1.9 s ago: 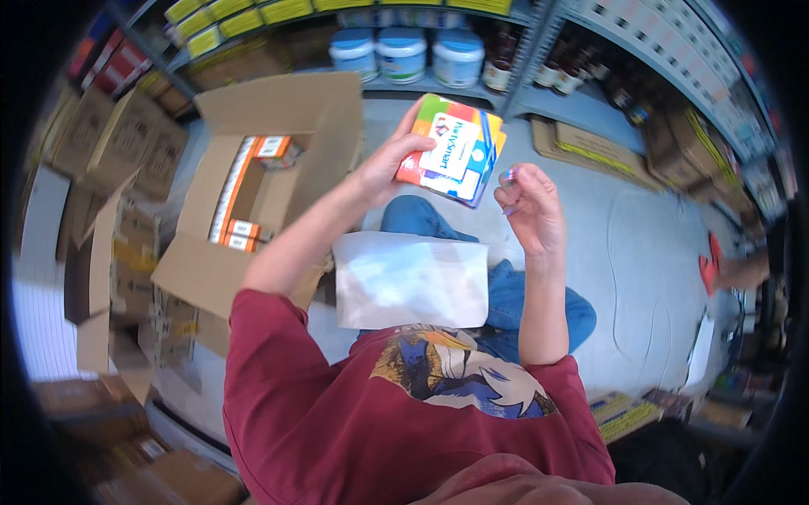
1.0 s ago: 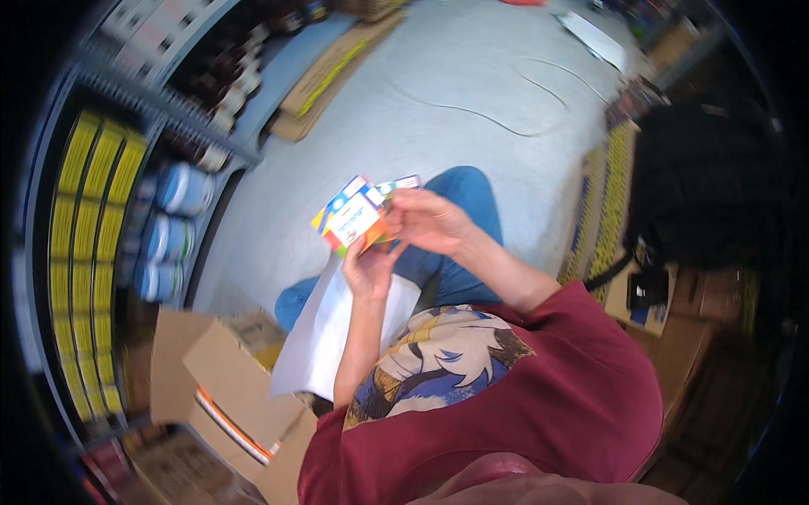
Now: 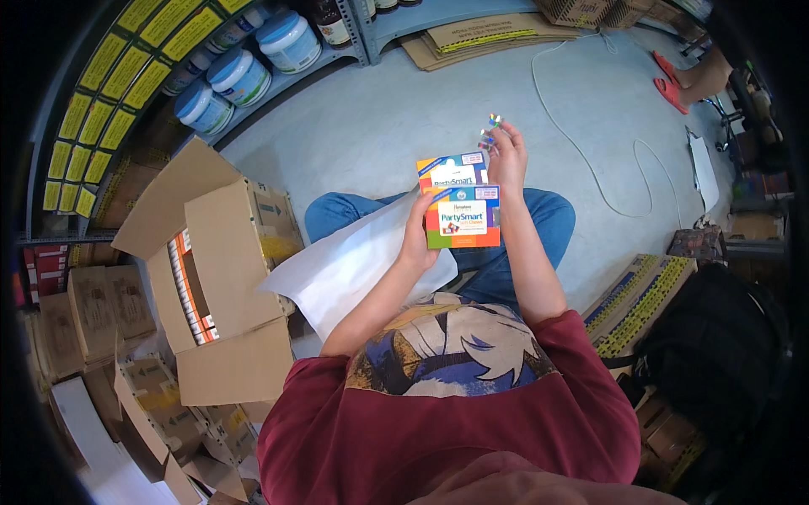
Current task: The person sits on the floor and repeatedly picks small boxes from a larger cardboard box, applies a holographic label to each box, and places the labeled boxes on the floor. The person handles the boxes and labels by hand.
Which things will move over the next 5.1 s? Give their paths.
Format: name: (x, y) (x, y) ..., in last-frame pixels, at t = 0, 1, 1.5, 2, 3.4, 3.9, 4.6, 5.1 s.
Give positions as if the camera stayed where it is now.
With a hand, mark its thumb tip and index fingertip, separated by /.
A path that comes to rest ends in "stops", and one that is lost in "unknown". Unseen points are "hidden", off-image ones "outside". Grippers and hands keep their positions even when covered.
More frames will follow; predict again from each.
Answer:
colorful PartySmart box: (463, 217) (448, 152) (448, 150) (443, 146) (511, 202) (543, 223) (538, 188) (533, 160)
colorful PartySmart box: (453, 173) (403, 129) (402, 128) (394, 125) (475, 150) (511, 180) (550, 218) (548, 192)
left hand: (429, 193)/(445, 184) (412, 148)/(407, 149) (414, 148)/(407, 150) (410, 145)/(399, 147) (486, 174)/(474, 160) (493, 178)/(492, 178) (536, 208)/(535, 211) (533, 189)/(527, 188)
right hand: (495, 128)/(498, 120) (449, 182)/(449, 185) (448, 180)/(450, 184) (443, 175)/(448, 178) (597, 192)/(648, 178) (622, 226)/(608, 182) (633, 204)/(628, 185) (546, 221)/(544, 215)

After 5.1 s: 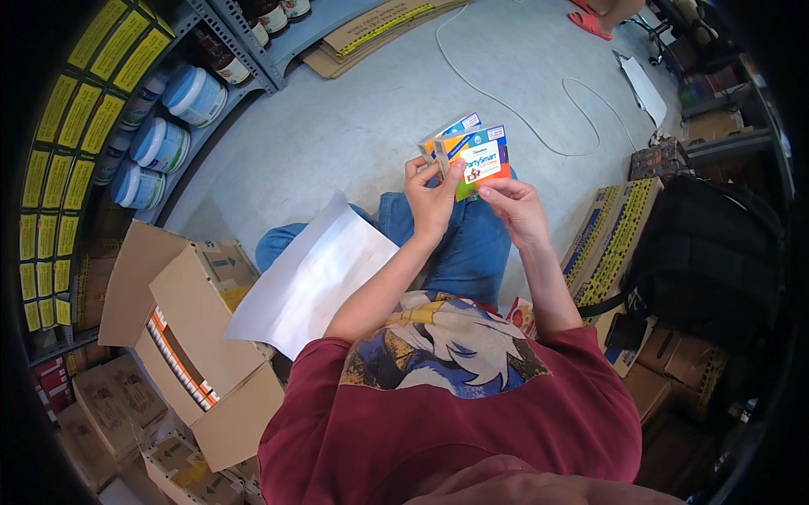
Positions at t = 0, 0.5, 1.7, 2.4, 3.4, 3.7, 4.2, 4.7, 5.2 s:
colorful PartySmart box: (453, 134) (442, 129) (416, 107) hidden hidden hidden hidden hidden hidden
colorful PartySmart box: (477, 162) (469, 158) (433, 120) (426, 115) stops
colorful PartySmart box: hidden hidden hidden (139, 308) (172, 317) (110, 347) (315, 161) (317, 150) (329, 139)
colorful PartySmart box: hidden hidden hidden hidden (185, 302) (102, 303) (288, 125) (295, 144) (308, 125)
left hand: (459, 164)/(455, 164) (451, 161)/(447, 161) (419, 118)/(412, 121) (340, 137)/(305, 103) (180, 317)/(171, 308) (121, 326)/(115, 318) (298, 180)/(282, 166) (311, 158)/(300, 149) (327, 142)/(311, 134)
right hand: (482, 192)/(480, 186) (466, 186)/(464, 178) (483, 151)/(491, 141) (515, 148)/(516, 130) (435, 134)/(434, 107) (346, 150)/(332, 105) (337, 142)/(332, 131) (353, 161)/(354, 128) (355, 161)/(372, 128)

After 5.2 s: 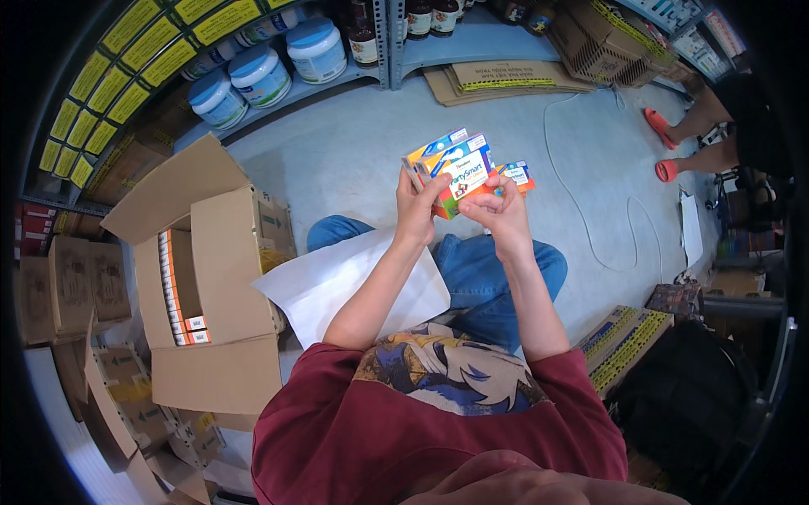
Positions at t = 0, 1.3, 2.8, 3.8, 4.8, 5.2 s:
colorful PartySmart box: (460, 178) (517, 174) hidden hidden hidden hidden
colorful PartySmart box: (435, 149) (488, 154) (516, 156) (508, 192) (418, 253) (418, 253)
colorful PartySmart box: (195, 323) (195, 323) (195, 323) (195, 323) (195, 323) (197, 303)
left hand: (447, 175)/(431, 157) (455, 160)/(461, 157) (483, 162)/(481, 154) (292, 241)/(298, 212) (206, 337)/(207, 294) (216, 329)/(209, 282)
right hand: (463, 204)/(487, 182) (529, 172)/(543, 167) (494, 185)/(524, 161) (541, 177)/(557, 180) (541, 174)/(556, 164) (528, 182)/(542, 170)

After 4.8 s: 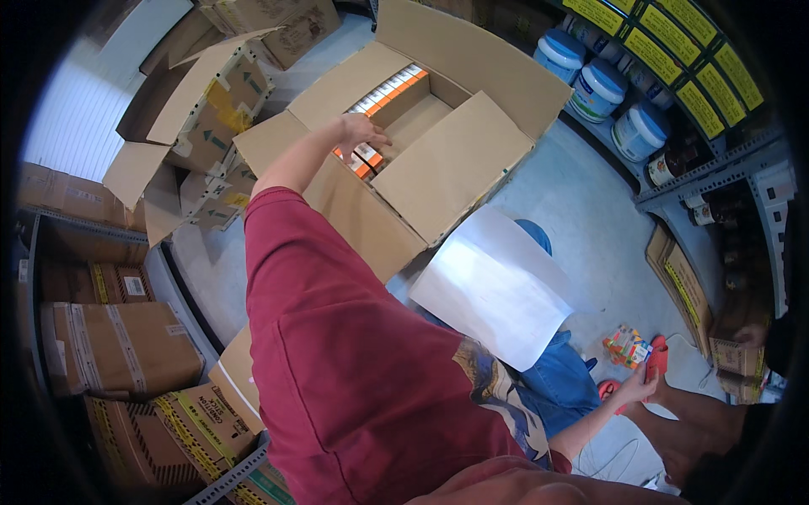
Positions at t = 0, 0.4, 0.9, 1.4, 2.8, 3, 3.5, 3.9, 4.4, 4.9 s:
colorful PartySmart box: (359, 165) (377, 152) (378, 162) (526, 170) (665, 336) (666, 333) (668, 330) (648, 331) (611, 336) (617, 342)
colorful PartySmart box: (369, 155) (392, 140) (387, 155) (548, 121) (645, 296) (645, 292) (642, 286) (629, 294) (569, 243) (569, 250)
left hand: (346, 162)/(389, 142) (359, 168)/(403, 139) (362, 170)/(399, 147) (494, 161)/(471, 119) (647, 316)/(644, 301) (647, 314)/(644, 298) (646, 309)/(643, 292) (635, 306)/(629, 293) (576, 243)/(570, 227) (532, 274)/(557, 254)
right hand: (645, 362)/(656, 366) (638, 357)/(650, 361) (635, 352)/(645, 352) (589, 304)/(618, 274) (639, 341)/(662, 349) (639, 340)/(662, 347) (637, 332)/(658, 341) (642, 336)/(649, 329) (613, 345)/(621, 355) (595, 297)/(572, 280)

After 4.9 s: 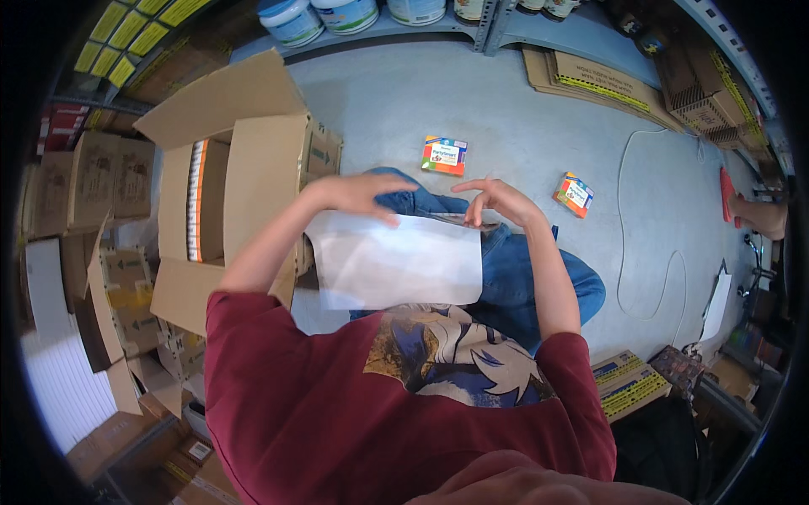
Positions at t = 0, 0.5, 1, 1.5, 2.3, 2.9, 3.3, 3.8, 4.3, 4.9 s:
colorful PartySmart box: (444, 155) (444, 155) (444, 155) (444, 155) (456, 151) (528, 164) (538, 174) (541, 177) (579, 199) (580, 207)
holographic label sheet with white backing: (398, 259) (393, 263) (404, 271) stops
large open cardboard box: (240, 196) (240, 196) (240, 196) (240, 196) (240, 196) (240, 196) (240, 196) (240, 196) (240, 196) (241, 219)
left hand: (396, 228)/(415, 182) (392, 250)/(387, 221) (396, 252)/(390, 242) (393, 255)/(394, 223) (441, 171)/(461, 128) (507, 213)/(492, 118) (522, 226)/(507, 131) (534, 227)/(527, 141) (275, 155)/(260, 129) (271, 206)/(281, 198)
right hand: (482, 193)/(453, 192) (457, 246)/(451, 230) (420, 251)/(416, 237) (399, 252)/(393, 243) (562, 257)/(563, 251) (523, 203)/(521, 206) (528, 216)/(528, 214) (549, 206)/(564, 192) (590, 206)/(582, 202) (281, 92)/(239, 102)

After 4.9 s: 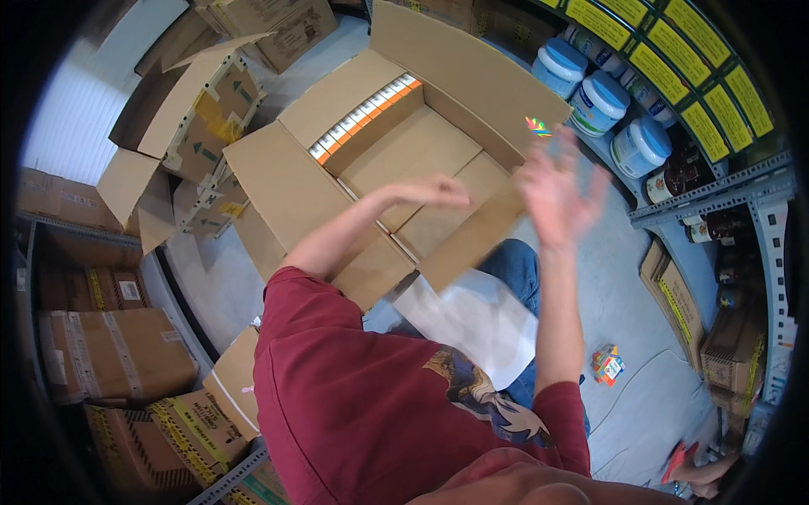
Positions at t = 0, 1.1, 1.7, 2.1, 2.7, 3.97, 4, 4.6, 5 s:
bunch of colorful PartySmart boxes: hidden (366, 113) (366, 113) (364, 115) (360, 114) (674, 345) (672, 345) (646, 341) (651, 342)
large open cardboard box: (402, 170) (400, 166) (396, 158) (398, 154) (423, 156) (437, 168) stops
left hand: (457, 195)/(456, 192) (360, 101)/(333, 83) (349, 132)/(360, 101) (342, 127)/(361, 110) (338, 126)/(370, 109) (663, 339)/(663, 323) (659, 342)/(659, 323) (638, 334)/(639, 319) (640, 334)/(641, 319)
right hand: (605, 176)/(565, 135) (551, 182)/(533, 171) (553, 206)/(542, 191) (553, 209)/(544, 193) (538, 215)/(534, 196) (638, 385)/(634, 356) (640, 383)/(637, 354) (647, 367)/(663, 366) (634, 353)/(646, 355)

